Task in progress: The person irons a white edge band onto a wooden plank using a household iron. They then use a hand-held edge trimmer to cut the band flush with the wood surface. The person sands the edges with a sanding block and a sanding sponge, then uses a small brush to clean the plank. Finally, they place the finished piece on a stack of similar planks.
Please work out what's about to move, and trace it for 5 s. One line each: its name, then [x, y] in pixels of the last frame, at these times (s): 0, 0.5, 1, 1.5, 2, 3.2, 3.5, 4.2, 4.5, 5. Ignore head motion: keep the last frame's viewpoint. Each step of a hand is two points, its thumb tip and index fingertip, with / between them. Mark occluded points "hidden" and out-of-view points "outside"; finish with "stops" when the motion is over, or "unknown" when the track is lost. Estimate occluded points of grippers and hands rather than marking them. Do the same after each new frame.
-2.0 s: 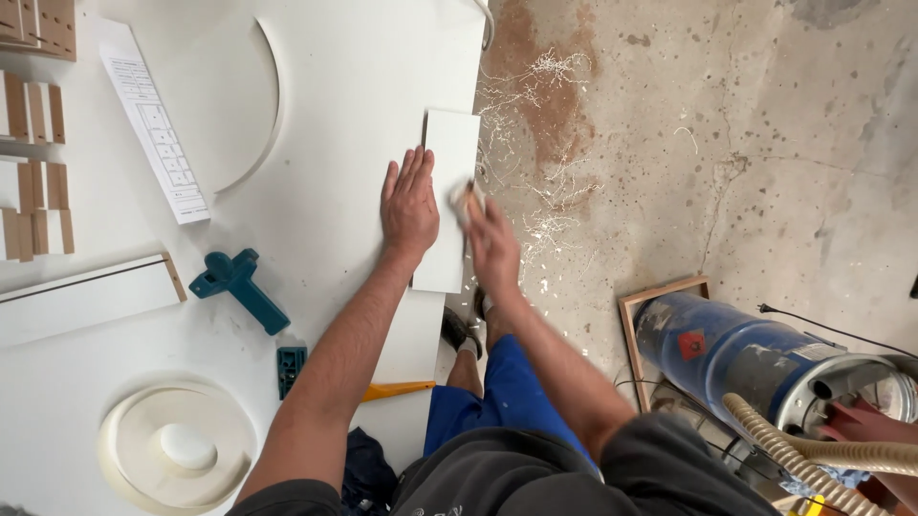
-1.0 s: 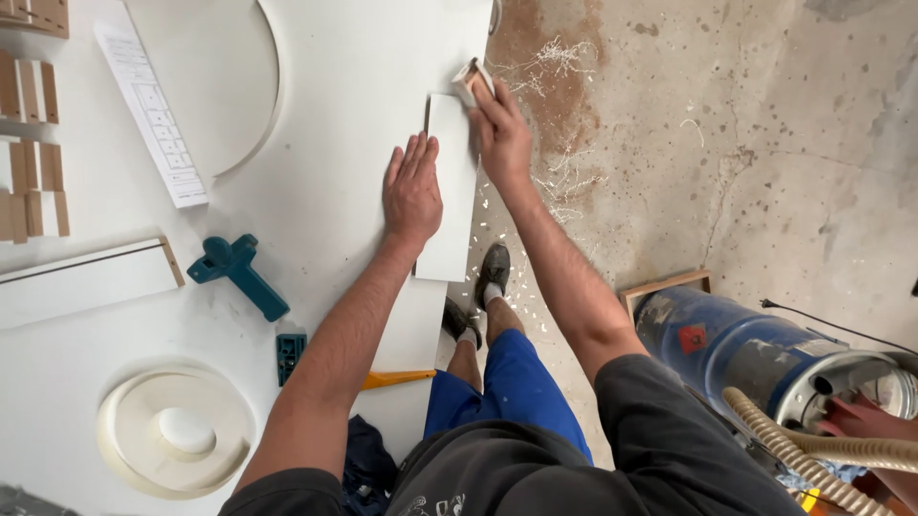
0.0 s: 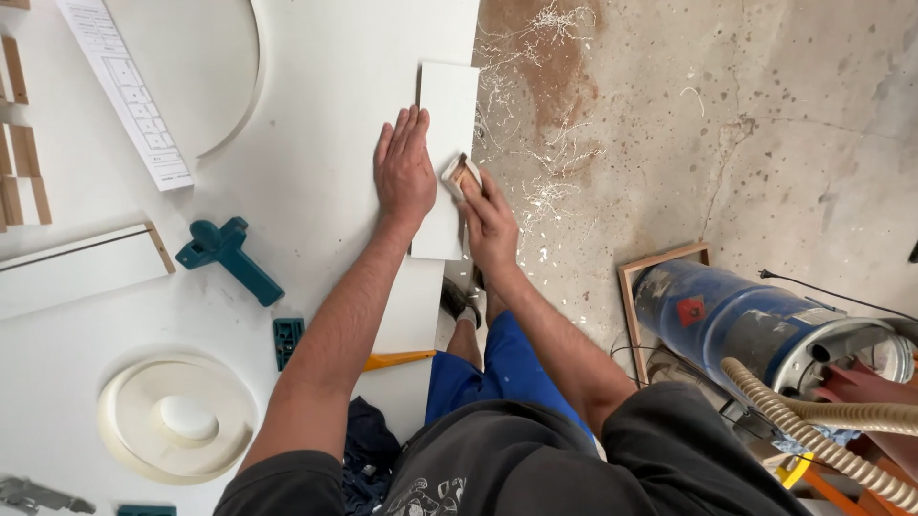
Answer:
wooden sanding block with white sandpaper: [463, 179] [464, 188] [471, 156] [478, 63] [460, 237] [474, 86] [459, 240] [458, 210] [473, 58] [463, 112]
right hand: [462, 202]/[465, 183] [467, 213]/[468, 189] [460, 176]/[469, 150] [464, 84]/[472, 61] [451, 254]/[458, 235] [468, 106]/[475, 86] [454, 261]/[462, 241] [450, 226]/[450, 207] [461, 79]/[465, 59] [454, 128]/[458, 103]

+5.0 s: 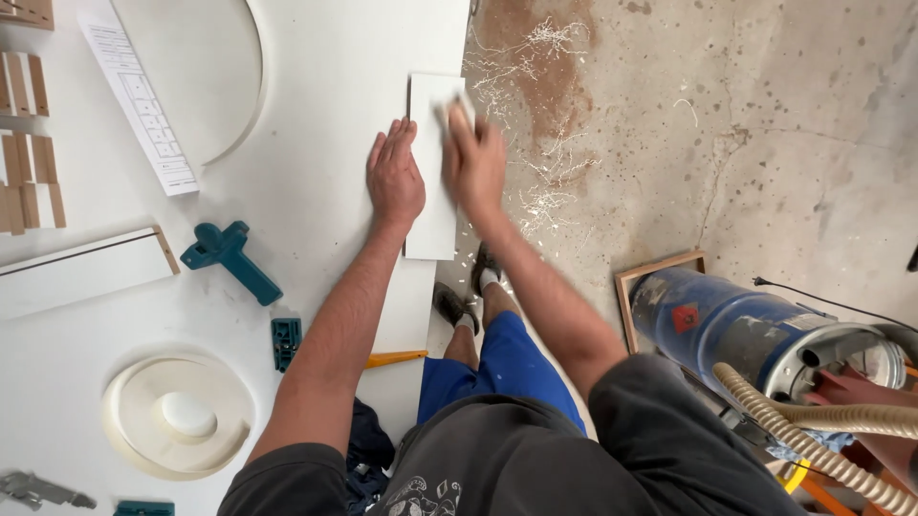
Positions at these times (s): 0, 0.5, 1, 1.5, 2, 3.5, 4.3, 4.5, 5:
white laminated plank: [433, 166] [434, 169] [516, 209] [530, 249] [456, 240] [484, 319] [439, 259] [441, 258] [438, 180]
wooden sanding block with white sandpaper: [456, 119] [392, 305] stops
left hand: [409, 145]/[414, 124] [408, 143]/[412, 123] [505, 188]/[485, 206] [514, 216]/[503, 240] [422, 196]/[435, 212] [460, 279]/[457, 302] [407, 219]/[422, 214] [413, 220]/[425, 212] [434, 192]/[407, 160]
right hand: [448, 134]/[450, 110] [427, 249]/[437, 233] [519, 209]/[501, 212] [545, 178]/[550, 153] [488, 330]/[489, 283] [519, 219]/[517, 210] [493, 348]/[485, 322] [497, 341]/[487, 322] [451, 250]/[452, 228]

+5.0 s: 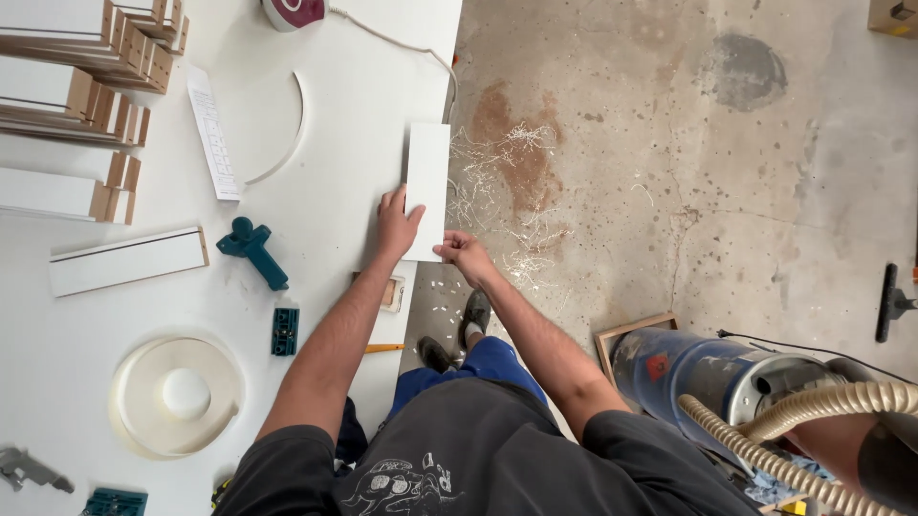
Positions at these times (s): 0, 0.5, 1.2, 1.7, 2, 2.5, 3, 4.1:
yellow scraper: [379, 348] [344, 331] [416, 275] [419, 241] [428, 174] [463, 151] [415, 294] [344, 369]
left hand: [422, 207]/[403, 184] [407, 226]/[417, 179] [407, 230]/[417, 180] [407, 230]/[416, 181] [408, 230]/[416, 181] [400, 211]/[412, 174] [408, 263]/[408, 263] [412, 209]/[398, 209]
right hand: [433, 249]/[435, 235] [360, 348]/[361, 332] [431, 273]/[427, 275] [434, 241]/[428, 244] [437, 176]/[434, 179] [470, 167]/[465, 156] [427, 301]/[419, 289] [429, 279]/[430, 267]

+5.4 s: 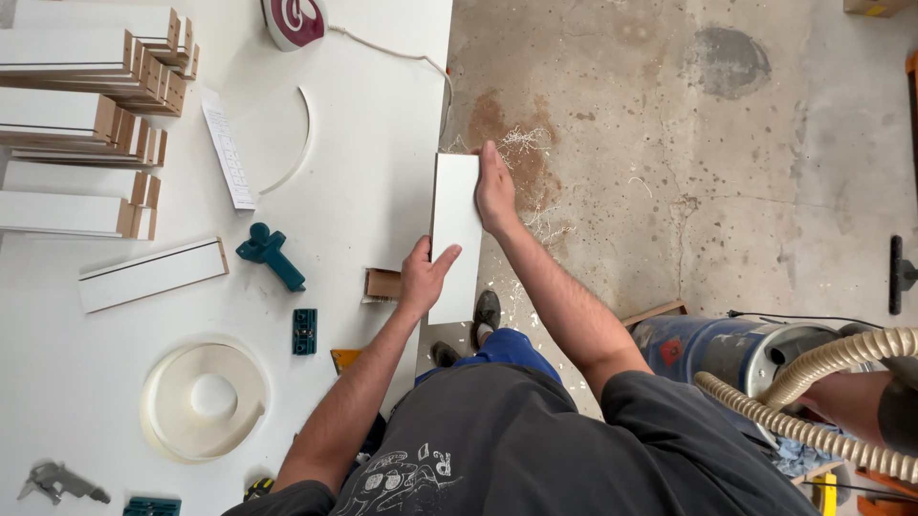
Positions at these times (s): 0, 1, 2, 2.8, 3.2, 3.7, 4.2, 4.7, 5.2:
white laminated plank: [455, 238] [445, 187] [424, 190] stops
wooden sanding block with white sandpaper: [383, 285] [383, 285] [377, 284] [469, 232] [458, 249] [437, 240] [439, 210] [444, 135] [440, 193]
left hand: [459, 246]/[447, 255] [385, 263]/[388, 272] [345, 291]/[347, 295] [425, 166]/[416, 146] [428, 184]/[420, 165] [422, 182]/[418, 164] stops
right hand: [488, 146]/[463, 157] [440, 185]/[451, 172] [382, 297]/[379, 280] [479, 225]/[471, 212] [468, 244]/[465, 238] [438, 259]/[441, 240] [443, 232]/[444, 214] [445, 156]/[446, 138] [442, 215]/[441, 197]

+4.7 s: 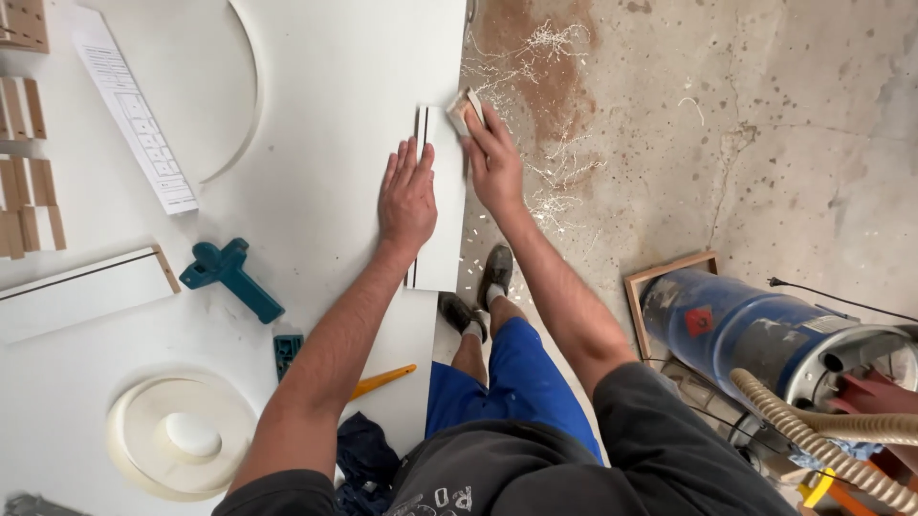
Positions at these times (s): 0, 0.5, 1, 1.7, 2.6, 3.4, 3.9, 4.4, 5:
wooden sanding block with white sandpaper: [466, 115] [458, 200] [470, 97] [458, 213] [461, 161] [465, 113] [455, 244] [444, 282] [406, 356]
yellow scraper: [377, 381] [377, 381] [377, 381] [377, 381] [377, 381] [377, 381] [377, 381] [377, 381] [418, 355]
right hand: [466, 138]/[469, 113] [459, 222]/[459, 200] [469, 121]/[473, 93] [461, 236]/[462, 215] [465, 179]/[463, 154] [466, 134]/[465, 106] [460, 267]/[457, 249] [451, 299]/[447, 283] [373, 394]/[371, 394]

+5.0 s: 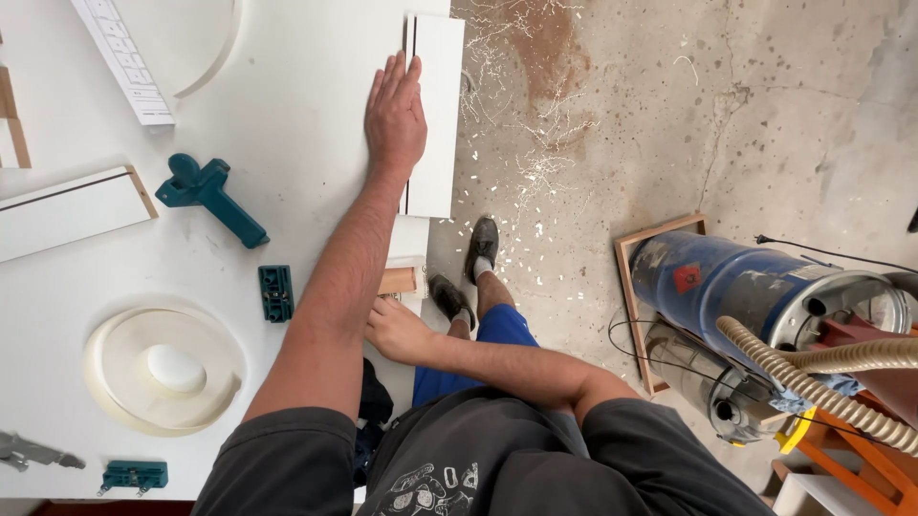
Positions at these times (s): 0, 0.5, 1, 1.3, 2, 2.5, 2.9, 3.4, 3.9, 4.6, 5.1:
wooden sanding block with white sandpaper: [400, 281] [400, 281] [400, 281] [400, 281] [400, 281] [395, 280] [475, 249] [464, 207] [494, 214] [450, 191] [456, 112]
yellow scraper: [418, 277] [452, 256] [454, 186] [463, 80] [382, 330] stops
right hand: [366, 325]/[364, 326] [453, 248]/[444, 258] [451, 173]/[444, 196] [461, 64]/[458, 77] [392, 338]/[381, 317] [383, 290]/[383, 289] [487, 237]/[488, 221] [461, 224]/[471, 202] [514, 196]/[492, 188] [448, 210]/[454, 188] [454, 135]/[454, 116]

